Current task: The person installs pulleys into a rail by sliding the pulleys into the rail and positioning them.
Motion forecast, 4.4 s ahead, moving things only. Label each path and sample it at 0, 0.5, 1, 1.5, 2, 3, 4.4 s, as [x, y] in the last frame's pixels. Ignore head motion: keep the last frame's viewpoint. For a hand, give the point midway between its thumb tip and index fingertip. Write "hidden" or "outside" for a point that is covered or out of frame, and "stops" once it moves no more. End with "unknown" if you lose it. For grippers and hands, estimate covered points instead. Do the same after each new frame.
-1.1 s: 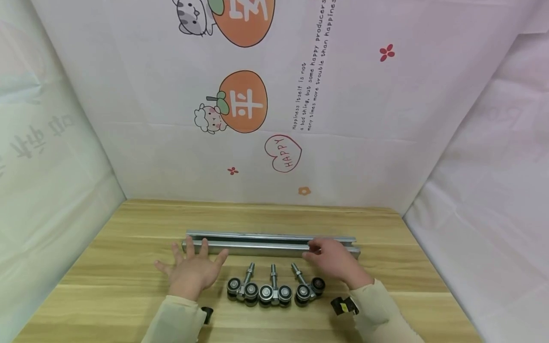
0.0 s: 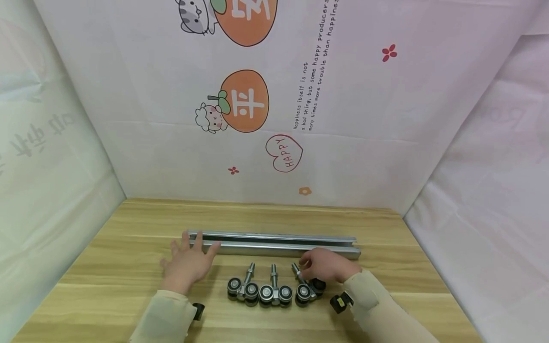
four-wheel metal pulley with bolt: [309, 288] [307, 288] [309, 287] [313, 286] [314, 285] [315, 280] [310, 276]
right hand: [304, 271] [300, 273] [308, 276] [314, 276] [314, 272] [313, 259] [320, 268]

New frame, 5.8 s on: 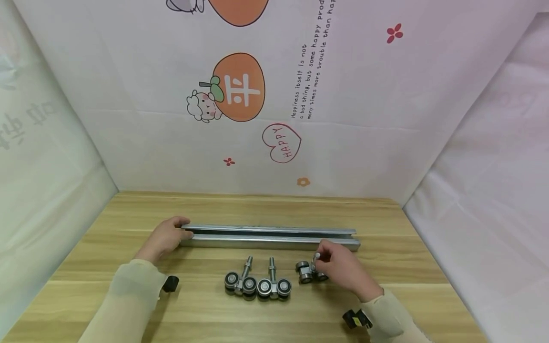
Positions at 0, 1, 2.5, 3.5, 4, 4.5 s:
four-wheel metal pulley with bolt: [311, 271] [312, 271] [341, 266] [367, 260] [383, 256] [395, 254]
right hand: [321, 262] [320, 262] [349, 255] [377, 248] [395, 246] [408, 243]

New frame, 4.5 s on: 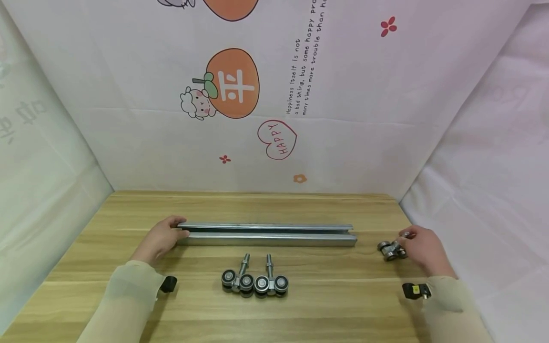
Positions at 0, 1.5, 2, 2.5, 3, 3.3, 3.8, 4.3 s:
four-wheel metal pulley with bolt: [392, 249] [374, 235] [367, 234] [364, 234] [362, 234] [362, 234] [359, 233] [355, 230]
right hand: [404, 237] [387, 224] [380, 222] [375, 222] [371, 222] [370, 223] [366, 224] [360, 224]

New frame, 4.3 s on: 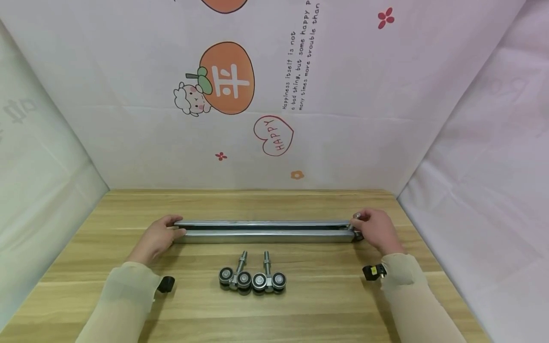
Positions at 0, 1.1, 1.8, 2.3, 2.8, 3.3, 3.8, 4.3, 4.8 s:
four-wheel metal pulley with bolt: [353, 227] [346, 225] [334, 225] [317, 224] [297, 223] [279, 223] [261, 222] [253, 221] [239, 222]
right hand: [358, 220] [353, 221] [340, 221] [322, 221] [302, 221] [284, 222] [266, 223] [258, 224] [246, 223]

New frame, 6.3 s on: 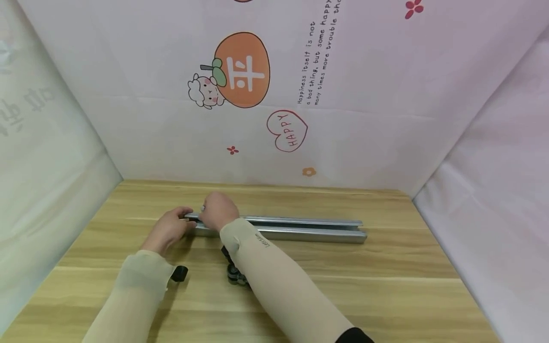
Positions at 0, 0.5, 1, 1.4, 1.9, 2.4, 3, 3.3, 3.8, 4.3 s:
four-wheel metal pulley with bolt: [202, 213] [192, 213] [190, 213] [189, 214] [189, 214] [194, 216] stops
right hand: [208, 217] [199, 216] [197, 216] [196, 216] [194, 215] [227, 189] [270, 210] [281, 228] [288, 238] [285, 241]

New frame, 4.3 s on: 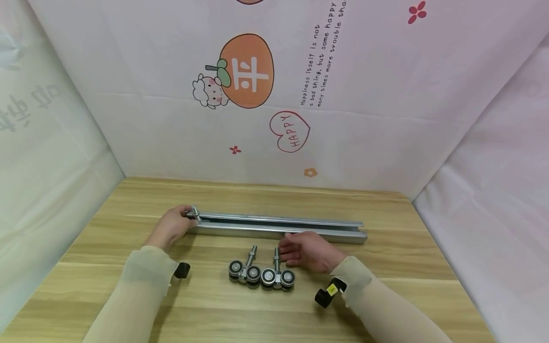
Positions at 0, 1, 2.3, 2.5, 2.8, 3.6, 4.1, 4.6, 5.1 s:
four-wheel metal pulley with bolt: [277, 275] [277, 275] [282, 270] [283, 270] [285, 267] [285, 265] [286, 266] [290, 267] [295, 266]
right hand: [287, 241] [280, 248] [284, 247] [285, 245] [286, 242] [292, 254] [291, 254] [296, 255] [302, 255]

